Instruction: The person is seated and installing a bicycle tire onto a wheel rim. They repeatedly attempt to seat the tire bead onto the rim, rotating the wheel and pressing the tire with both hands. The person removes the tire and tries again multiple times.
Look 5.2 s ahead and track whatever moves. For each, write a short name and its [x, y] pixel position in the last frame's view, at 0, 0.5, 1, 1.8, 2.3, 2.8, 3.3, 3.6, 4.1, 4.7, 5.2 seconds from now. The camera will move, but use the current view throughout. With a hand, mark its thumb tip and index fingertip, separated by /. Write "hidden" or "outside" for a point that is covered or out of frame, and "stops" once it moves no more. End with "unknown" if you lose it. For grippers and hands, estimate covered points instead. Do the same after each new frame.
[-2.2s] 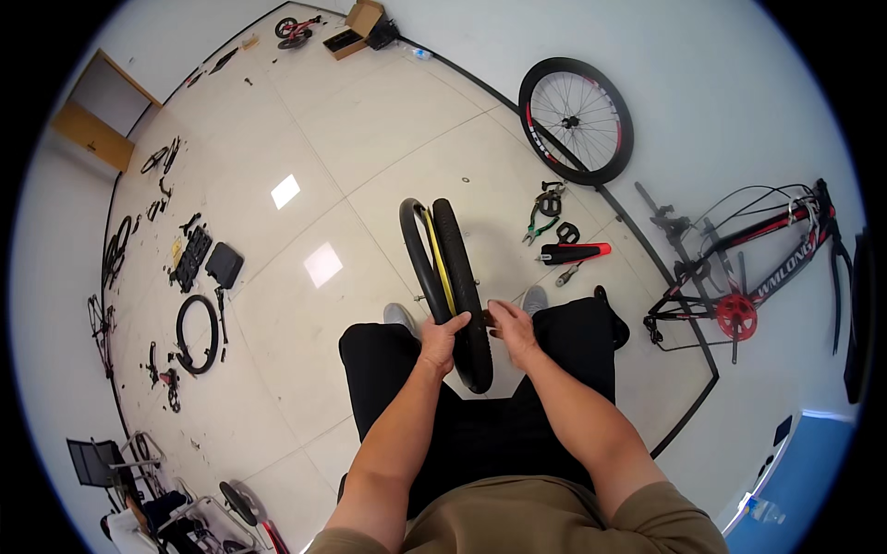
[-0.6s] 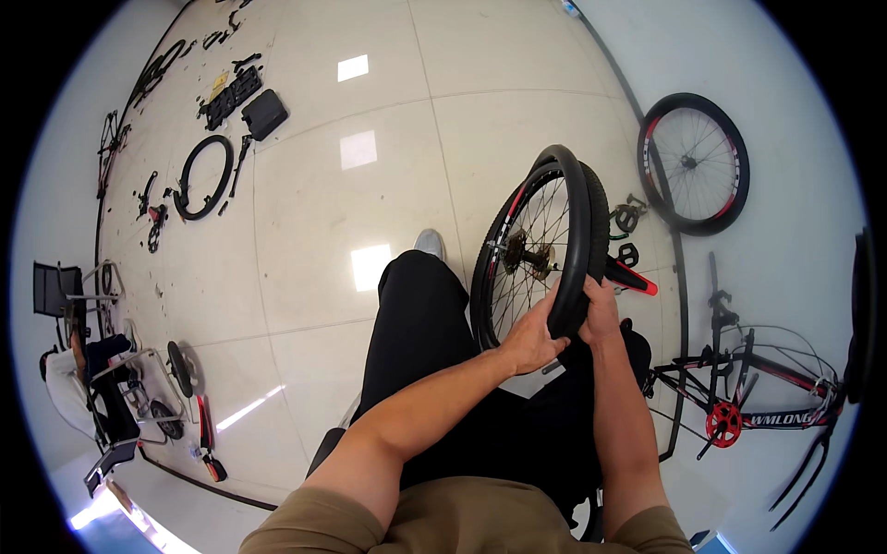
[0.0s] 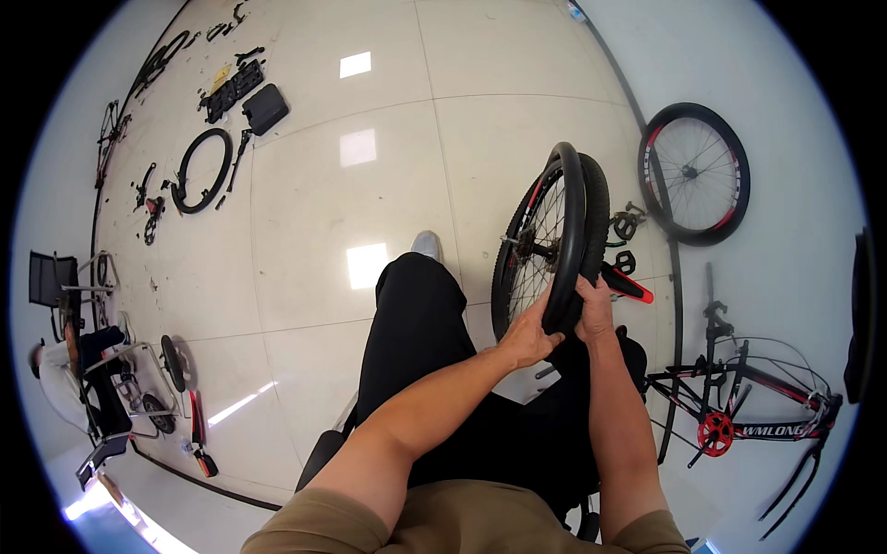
spoked bicycle wheel with inner tube: [543, 249] [547, 253] [539, 248] [541, 248] [541, 251] [543, 252] [544, 248] [543, 250] [531, 242] [518, 224] [535, 220]
black knobby bicycle tire: [568, 253] [573, 255] [567, 252] [569, 253] [570, 255] [572, 254] [572, 253] [571, 254] [555, 253] [527, 222] [556, 219]
left hand: [560, 335]/[555, 277] [562, 337]/[558, 274] [561, 331]/[555, 268] [573, 317]/[551, 279] [569, 321]/[562, 289] [570, 324]/[564, 286] [570, 325]/[558, 279] [576, 329]/[559, 283] [540, 242]/[530, 223] [486, 173]/[496, 183] [494, 176]/[502, 184]
right hand: [573, 271]/[571, 264] [578, 276]/[575, 265] [575, 266]/[570, 261] [569, 272]/[565, 265] [572, 277]/[567, 268] [577, 276]/[571, 267] [576, 270]/[572, 262] [574, 274]/[568, 266] [539, 276]/[540, 262] [491, 220]/[472, 238] [532, 217]/[511, 222]

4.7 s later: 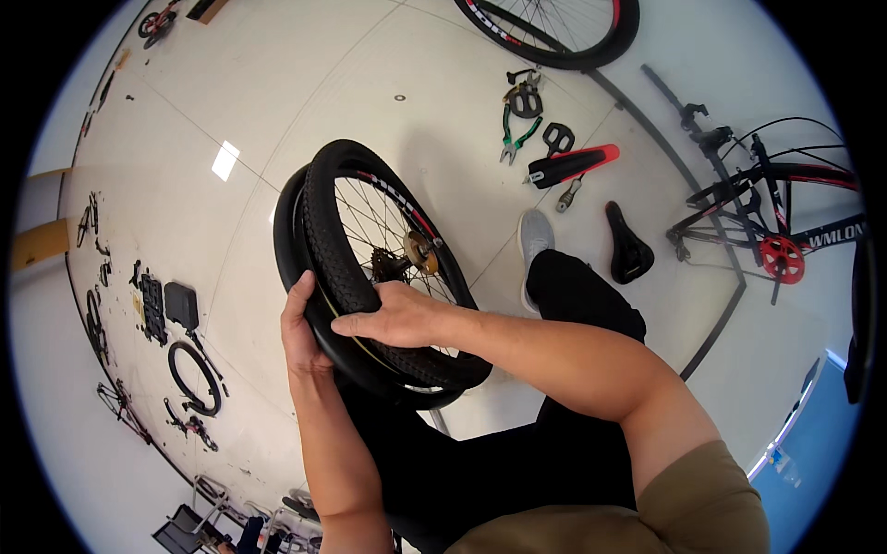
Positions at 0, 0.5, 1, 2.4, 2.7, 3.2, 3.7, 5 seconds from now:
spoked bicycle wheel with inner tube: [381, 277] [389, 262] [391, 259] [402, 249] [401, 250] [398, 249] [399, 245] [392, 252]
black knobby bicycle tire: [388, 266] [406, 241] [406, 244] [435, 202] [435, 204] [432, 209] [434, 207] [428, 213]
left hand: [305, 276]/[329, 260] [311, 276]/[330, 263] [311, 264]/[328, 260] [388, 203]/[404, 182] [393, 213]/[399, 184] [383, 207]/[399, 189] [396, 206]/[406, 181] [405, 227]/[408, 193]
right hand: [342, 327]/[359, 329] [362, 301]/[363, 302] [359, 295]/[367, 295] [449, 144]/[420, 163] [446, 182]/[437, 169] [414, 179]/[424, 166] [429, 171]/[428, 167] [415, 189]/[414, 183]

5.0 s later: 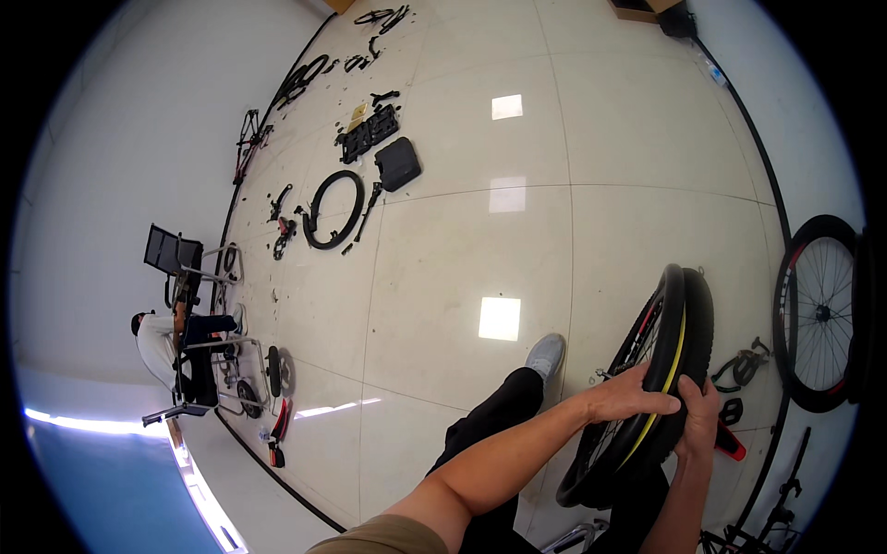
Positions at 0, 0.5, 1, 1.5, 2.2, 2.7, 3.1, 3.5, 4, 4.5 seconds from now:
spoked bicycle wheel with inner tube: [632, 386] [642, 375] [633, 372] [644, 381] [658, 394] [653, 389] [654, 389] [656, 380] [642, 379] [645, 376]
black knobby bicycle tire: [669, 392] [672, 388] [674, 393] [674, 390] [670, 391] [665, 387] [665, 389] [670, 387] [684, 377] [690, 382]
left hand: [675, 404]/[682, 373] [655, 373]/[659, 367] [622, 305]/[660, 339] [651, 347]/[664, 372] [702, 435]/[694, 400] [701, 415]/[687, 383] [705, 404]/[692, 376] [705, 381]/[690, 358] [683, 334]/[671, 333] [684, 336]/[675, 327]
right hand: [686, 375]/[681, 362] [676, 371]/[673, 360] [695, 373]/[686, 363] [683, 380]/[680, 368] [720, 393]/[708, 383] [711, 388]/[698, 381] [718, 382]/[703, 383] [728, 366]/[714, 367] [688, 399]/[694, 395] [684, 435]/[685, 440]

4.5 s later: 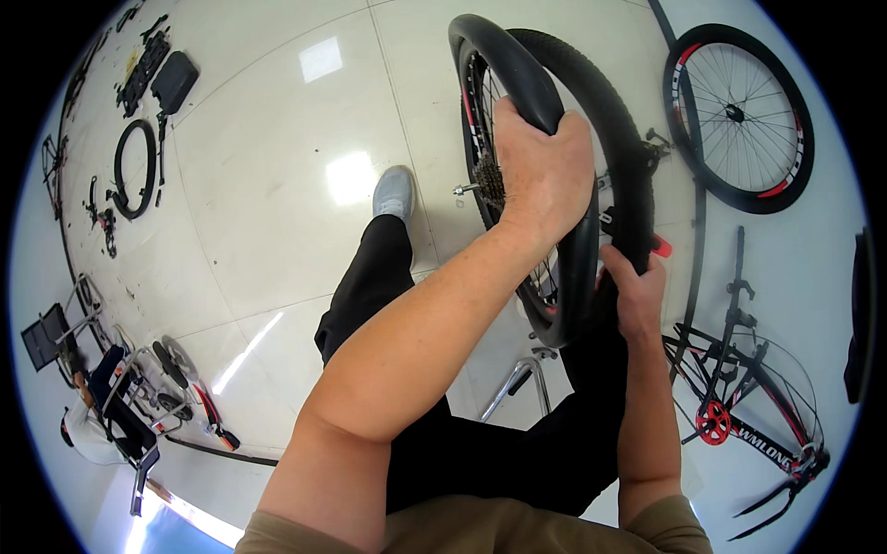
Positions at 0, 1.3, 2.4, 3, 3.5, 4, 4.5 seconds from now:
spoked bicycle wheel with inner tube: [524, 183] [521, 204] [518, 176] [517, 178] [549, 195] [551, 204] [542, 196]
black knobby bicycle tire: [589, 180] [568, 209] [544, 190] [562, 194] [587, 204] [573, 206] [574, 204]
left hand: [567, 119]/[548, 112] [573, 134]/[550, 139] [524, 117]/[504, 109] [515, 105]/[515, 128] [598, 171]/[581, 204] [634, 207]/[603, 196] [611, 195]/[571, 171]
right hand: [604, 248]/[606, 253] [552, 279]/[555, 274] [585, 175]/[562, 179] [614, 149]/[568, 155] [614, 170]/[593, 153] [637, 162]/[611, 161] [616, 164]/[598, 148]

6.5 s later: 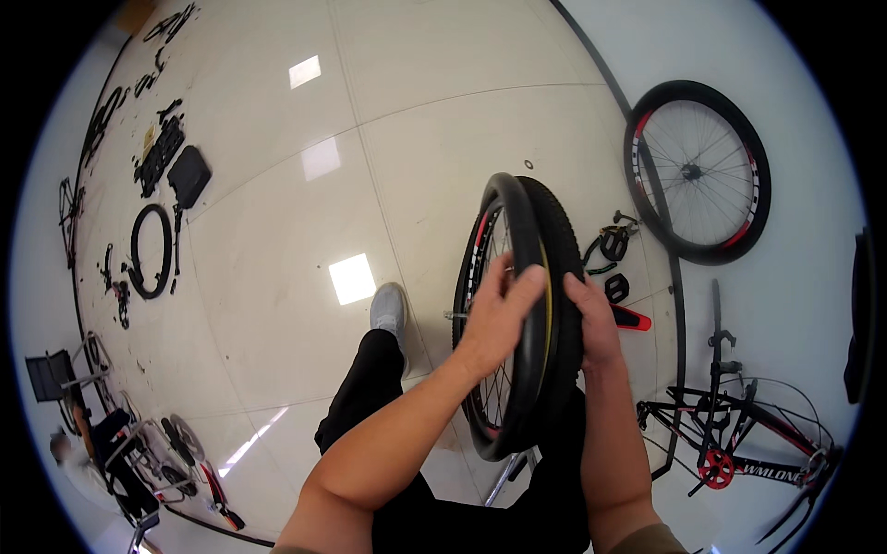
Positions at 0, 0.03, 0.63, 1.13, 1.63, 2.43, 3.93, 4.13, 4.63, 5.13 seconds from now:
spoked bicycle wheel with inner tube: [502, 316] [503, 315] [489, 313] [497, 279] [515, 278] [475, 258] [455, 253] [444, 253] [424, 258] [423, 259]
black knobby bicycle tire: [546, 313] [547, 313] [521, 305] [529, 271] [541, 272] [573, 232] [528, 220] [528, 209] [550, 216] [550, 216]
left hand: [537, 269]/[532, 255] [527, 261]/[527, 256] [466, 248]/[496, 260] [484, 257]/[488, 244] [515, 313]/[505, 265] [450, 227]/[465, 234] [434, 231]/[429, 209] [432, 226]/[427, 212] [367, 204]/[363, 215] [338, 210]/[340, 221]
right hand: [571, 275]/[552, 264] [567, 276]/[549, 264] [550, 293]/[542, 277] [561, 296]/[564, 248] [580, 275]/[582, 253] [585, 276]/[605, 237] [494, 289]/[507, 255] [501, 278]/[513, 247] [498, 340]/[484, 349] [472, 334]/[463, 342]

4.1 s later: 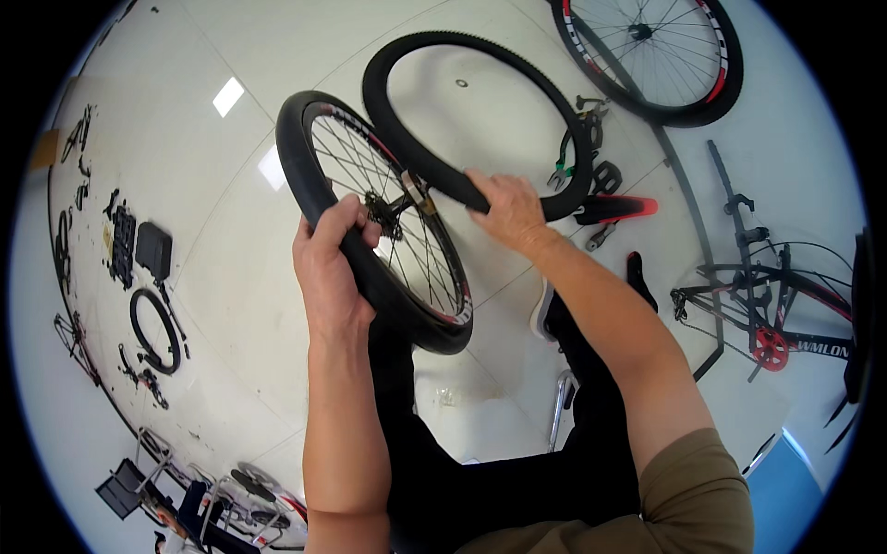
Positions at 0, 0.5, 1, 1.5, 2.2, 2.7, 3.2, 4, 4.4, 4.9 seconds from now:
spoked bicycle wheel with inner tube: [378, 219] [367, 231] [373, 229] [369, 219] [380, 208] [404, 229] [411, 242] [408, 253] [408, 242] [395, 247]
black knobby bicycle tire: [478, 127] [506, 126] stops
left hand: [348, 198]/[344, 185] [283, 207]/[287, 218] [265, 224]/[273, 233] [289, 210]/[301, 207] [329, 208]/[339, 196] [370, 233]/[353, 213] [376, 228]/[375, 217] [287, 210]/[322, 206] [287, 219]/[331, 216] [405, 281]/[377, 263]
right hand: [473, 211]/[473, 174] [495, 276]/[487, 289] [462, 282]/[456, 293] [470, 265]/[459, 275] [411, 314]/[415, 245] [413, 327]/[428, 298] [411, 329]/[422, 300] [409, 360]/[421, 330] [398, 346]/[403, 298] [477, 220]/[472, 212]

